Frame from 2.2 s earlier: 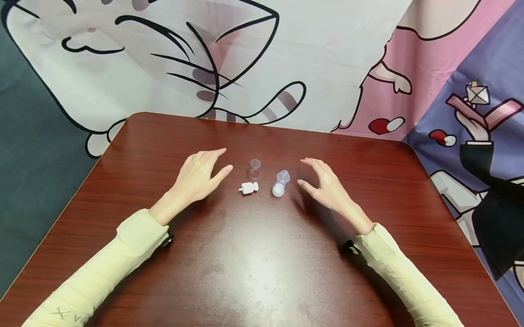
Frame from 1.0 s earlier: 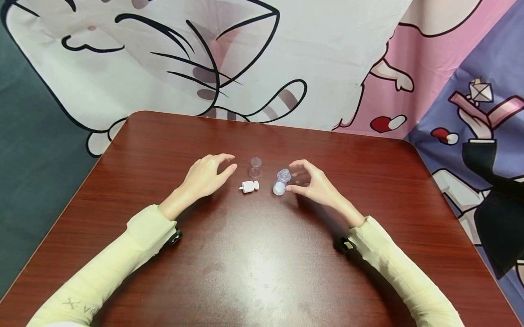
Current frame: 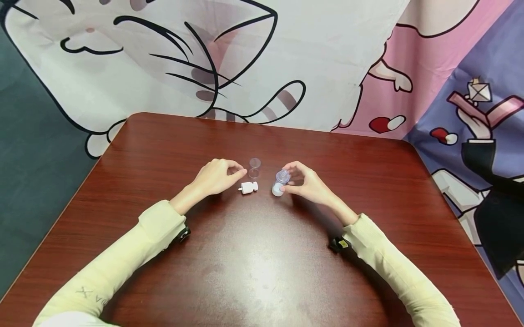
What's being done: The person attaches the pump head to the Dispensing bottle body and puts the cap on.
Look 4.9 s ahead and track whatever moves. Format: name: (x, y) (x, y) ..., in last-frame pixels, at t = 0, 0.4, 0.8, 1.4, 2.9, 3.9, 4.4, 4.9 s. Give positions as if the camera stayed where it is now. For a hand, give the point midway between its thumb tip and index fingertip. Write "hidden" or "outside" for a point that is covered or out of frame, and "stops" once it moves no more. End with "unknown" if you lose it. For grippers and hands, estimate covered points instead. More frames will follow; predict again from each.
left hand: (243, 171) (249, 173) (251, 173) (255, 182) (255, 188) (252, 182) (254, 181) (260, 179)

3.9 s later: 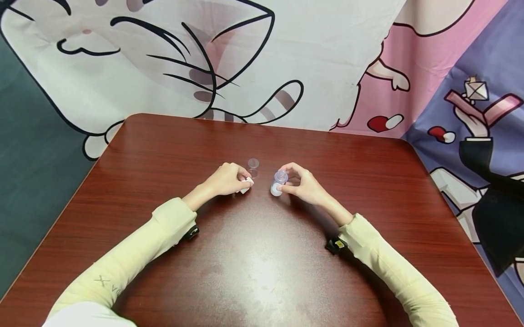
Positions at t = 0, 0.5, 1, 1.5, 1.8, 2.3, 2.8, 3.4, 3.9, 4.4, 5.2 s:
white pump head: (246, 185) (247, 185) (253, 185) (254, 182) (254, 181) (256, 178) (259, 176) (261, 173) (265, 170) (266, 168) (272, 163)
left hand: (250, 182) (253, 181) (258, 179) (259, 176) (258, 175) (260, 172) (262, 169) (263, 167) (265, 165) (267, 163) (271, 158)

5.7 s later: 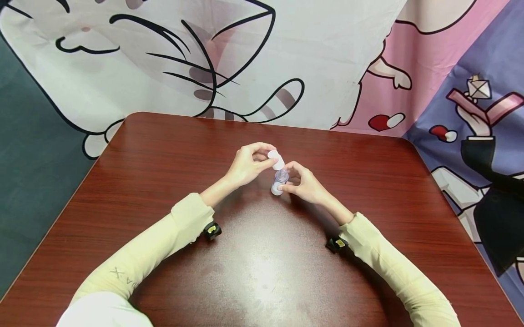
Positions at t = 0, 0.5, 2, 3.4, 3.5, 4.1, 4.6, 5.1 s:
white pump head: (277, 161) (279, 162) (284, 169) stops
left hand: (276, 156) (280, 157) (286, 164) (289, 168) stops

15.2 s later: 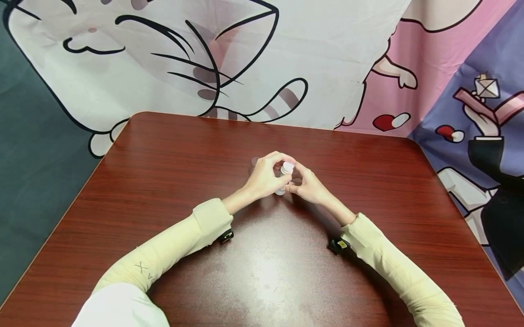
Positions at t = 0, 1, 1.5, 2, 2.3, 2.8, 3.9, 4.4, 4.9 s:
left hand: (292, 169) (292, 167) (292, 167) (292, 168) (292, 168) (292, 169) (291, 168) (286, 170) (273, 166)

